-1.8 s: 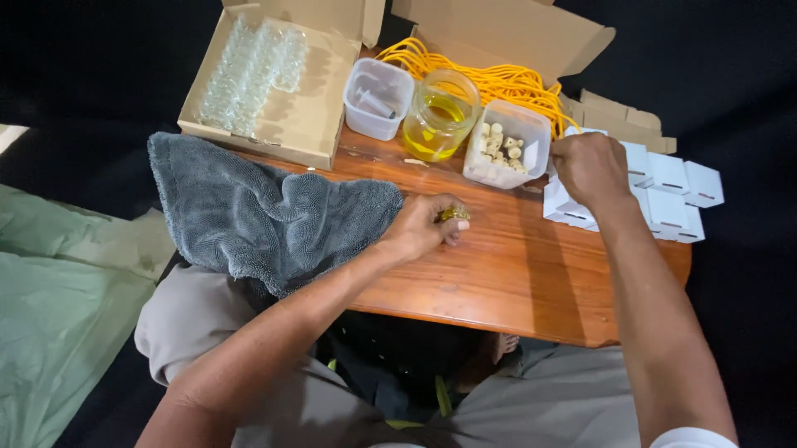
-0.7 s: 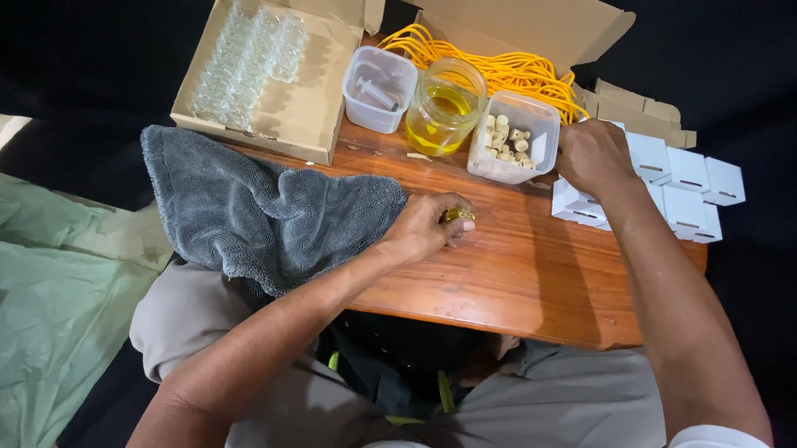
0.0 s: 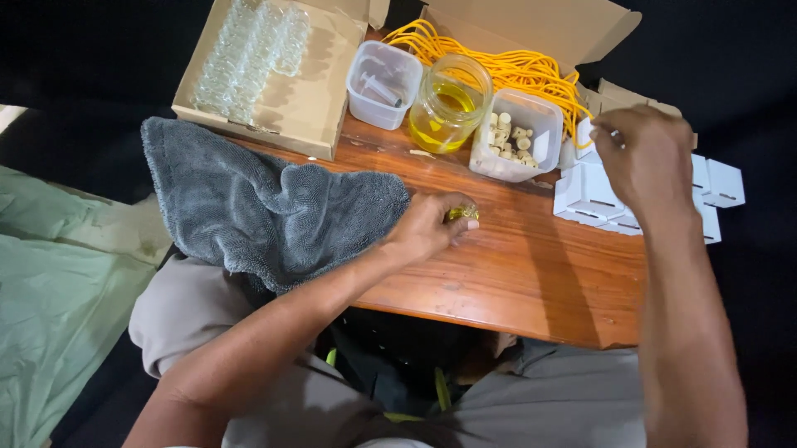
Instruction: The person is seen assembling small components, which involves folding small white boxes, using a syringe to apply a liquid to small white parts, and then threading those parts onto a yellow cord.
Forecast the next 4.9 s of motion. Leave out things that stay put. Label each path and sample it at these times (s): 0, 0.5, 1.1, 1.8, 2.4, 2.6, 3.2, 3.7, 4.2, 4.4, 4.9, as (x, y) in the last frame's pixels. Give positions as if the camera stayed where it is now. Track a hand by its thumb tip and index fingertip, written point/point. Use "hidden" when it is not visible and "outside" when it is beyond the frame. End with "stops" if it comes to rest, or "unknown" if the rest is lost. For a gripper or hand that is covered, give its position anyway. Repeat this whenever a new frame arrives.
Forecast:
small glass bottle of yellow liquid: (462, 214) (470, 230) (470, 231) (465, 222) (464, 229) (447, 234) (423, 196) (499, 210) (492, 232) (472, 267) (472, 252)
gray towel: (264, 209) (264, 209) (264, 209) (264, 209) (264, 209) (262, 212) (268, 211) (267, 212) (292, 216) stops
tiny translucent bottle stopper: (595, 132) (486, 228) (481, 225) hidden hidden hidden hidden hidden hidden hidden hidden
left hand: (474, 228)/(476, 212) (477, 239)/(482, 225) (478, 241)/(480, 229) (479, 231)/(473, 224) (436, 235)/(424, 195) (409, 212)/(401, 216) (399, 178)/(403, 202) (417, 209)/(408, 202) (407, 205)/(424, 197) (439, 212)/(452, 212) (404, 216)/(416, 195)
right hand: (593, 133)/(589, 125) (489, 226)/(489, 211) (485, 228)/(483, 222) (464, 236)/(479, 212) (462, 241)/(476, 206) (444, 244)/(454, 206) (413, 207)/(430, 171) (490, 225)/(514, 189) (485, 248)/(511, 218) (471, 265)/(488, 239) (468, 263)/(484, 237)

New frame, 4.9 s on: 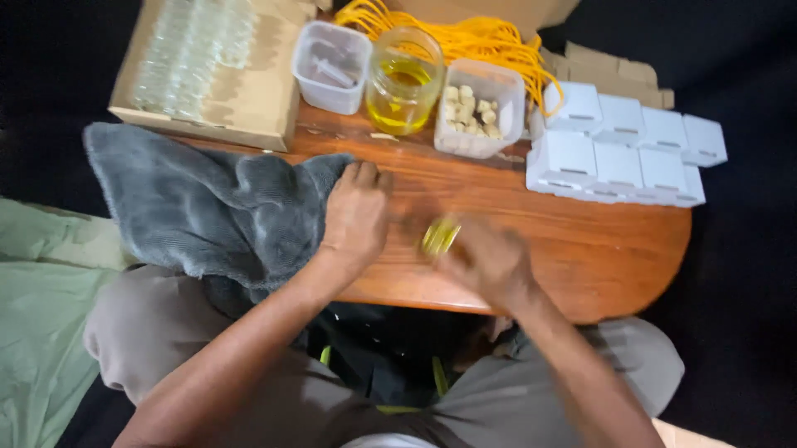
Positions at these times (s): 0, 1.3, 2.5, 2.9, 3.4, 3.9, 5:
small glass bottle of yellow liquid: (440, 235) (443, 234) (462, 208) (468, 204) (468, 201) (454, 215) (426, 188)
left hand: (374, 205)/(383, 182) (414, 189)/(421, 179) (424, 195)/(428, 206) (424, 198)/(431, 203) (427, 200)/(432, 203) (447, 225)/(443, 204) (424, 194)/(426, 182)
right hand: (437, 248)/(450, 219) (441, 238)/(454, 212) (459, 217)/(475, 191) (460, 220)/(473, 193) (461, 222)/(472, 195) (453, 224)/(460, 197) (468, 233)/(486, 247)

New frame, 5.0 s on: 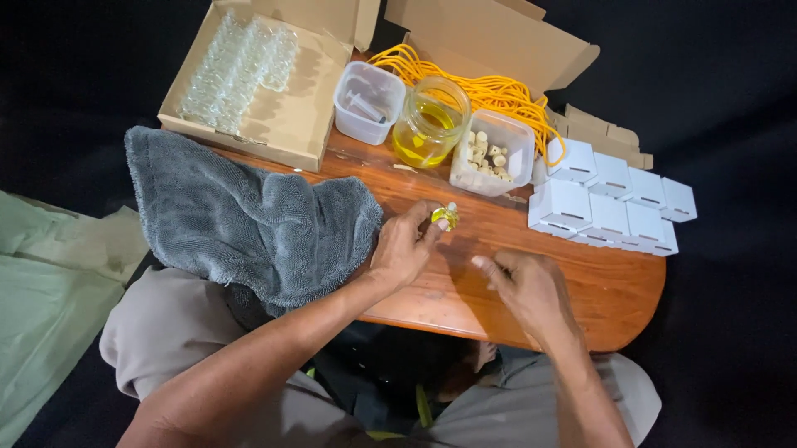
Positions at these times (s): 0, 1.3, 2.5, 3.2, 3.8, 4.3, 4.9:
small glass bottle of yellow liquid: (445, 218) (432, 192) stops
yellow cord: hidden hidden (541, 130) (698, 53) (556, 268) (518, 285) (534, 265)
left hand: (440, 223)/(441, 212) (480, 275)/(476, 227) (457, 244)/(454, 241) (463, 236)/(465, 216) (467, 194)/(462, 200) (471, 143)/(481, 147) (476, 144)/(485, 149)
right hand: (478, 262)/(491, 277) (499, 246)/(493, 219) (546, 131)/(545, 130) (714, 52)/(706, 48) (554, 233)/(542, 227) (503, 259)/(495, 247) (488, 262)/(490, 262)

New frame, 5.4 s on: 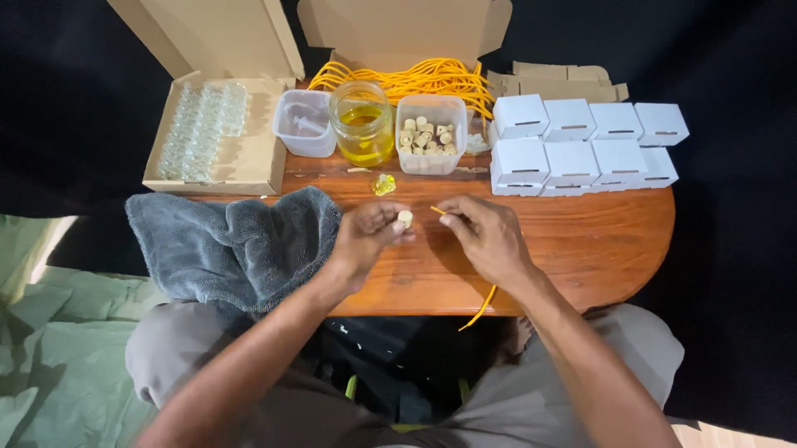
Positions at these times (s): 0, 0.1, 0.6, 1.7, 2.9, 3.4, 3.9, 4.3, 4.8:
yellow cord: (508, 249) (516, 237) (507, 230) (499, 229) (486, 226) (481, 222) (473, 310) stops
small wooden cap: (405, 218) (404, 224) (414, 234) (414, 234) (418, 232) (421, 236) (422, 239) stops
left hand: (407, 223)/(412, 206) (406, 231)/(408, 213) (420, 241)/(418, 225) (423, 243)/(412, 227) (416, 237)/(418, 227) (411, 231)/(419, 238) stops
right hand: (445, 218)/(442, 212) (437, 223)/(433, 218) (428, 233)/(425, 234) (429, 234)/(420, 231) (430, 233)/(427, 231) (430, 232)/(426, 232) (430, 236)/(432, 240) (427, 236)/(433, 241) (424, 239)/(442, 249)

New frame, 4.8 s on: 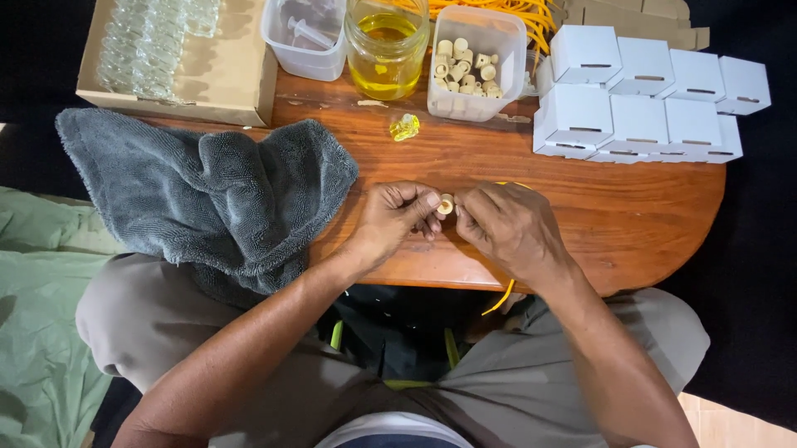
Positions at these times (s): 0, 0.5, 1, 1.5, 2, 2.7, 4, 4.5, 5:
yellow cord: (506, 295) (532, 193) (537, 198) (528, 198) (527, 198) (508, 194) (418, 190) (403, 189) (401, 196)
small wooden cap: (445, 205) (444, 206) (443, 209) (436, 205) (441, 194) (443, 201) (437, 204) (439, 204) (416, 200)
left hand: (438, 197)/(443, 204) (435, 194)/(442, 203) (439, 195)/(441, 207) (435, 188)/(434, 193) (428, 190)/(432, 186) (405, 181)/(413, 184) (424, 198)/(432, 195) (325, 129)/(337, 141) (353, 137)/(366, 143)
right hand: (457, 207)/(477, 221) (458, 210)/(477, 223) (461, 209)/(472, 224) (448, 210)/(444, 197) (454, 200)/(444, 189) (445, 212)/(441, 206) (438, 215)/(435, 203) (438, 215)/(437, 205) (430, 219)/(430, 183)

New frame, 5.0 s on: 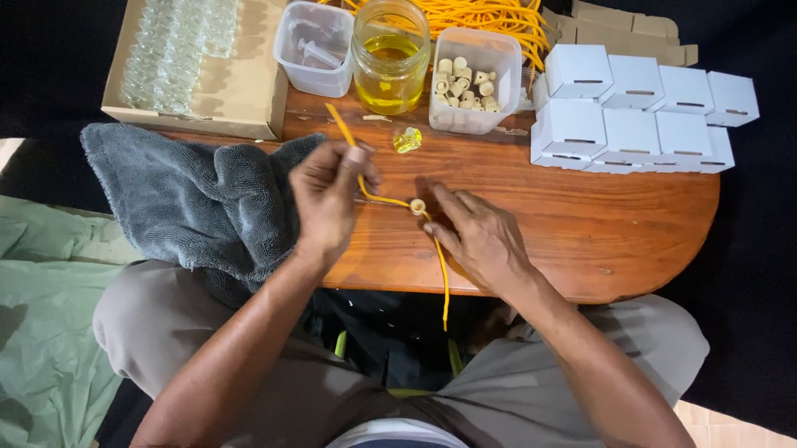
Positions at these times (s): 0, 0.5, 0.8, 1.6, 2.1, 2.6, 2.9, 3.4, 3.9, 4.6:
yellow cord: (403, 203) (402, 206) (444, 204) (403, 210) (434, 200) (440, 201) (438, 184) (443, 204) (433, 195) (435, 199)
small wooden cap: (417, 207) (411, 209) (415, 209) (425, 206) (445, 193) (429, 192) (415, 178) (433, 191) (422, 181) (424, 187)
left hand: (358, 147)/(370, 153) (402, 176)/(406, 177) (428, 205)/(436, 204) (390, 167)/(395, 168) (420, 198)/(426, 211) (432, 197)/(432, 183) (418, 185)/(420, 174) (433, 192)/(435, 180) (428, 187)/(426, 178) (421, 196)/(420, 182)
right hand: (431, 225)/(430, 191) (430, 245)/(439, 237) (445, 224)/(447, 202) (424, 221)/(428, 201) (445, 207)/(444, 183) (443, 209)/(439, 186) (475, 204)/(465, 188) (421, 213)/(415, 187) (436, 202)/(422, 209) (426, 205)/(418, 208)

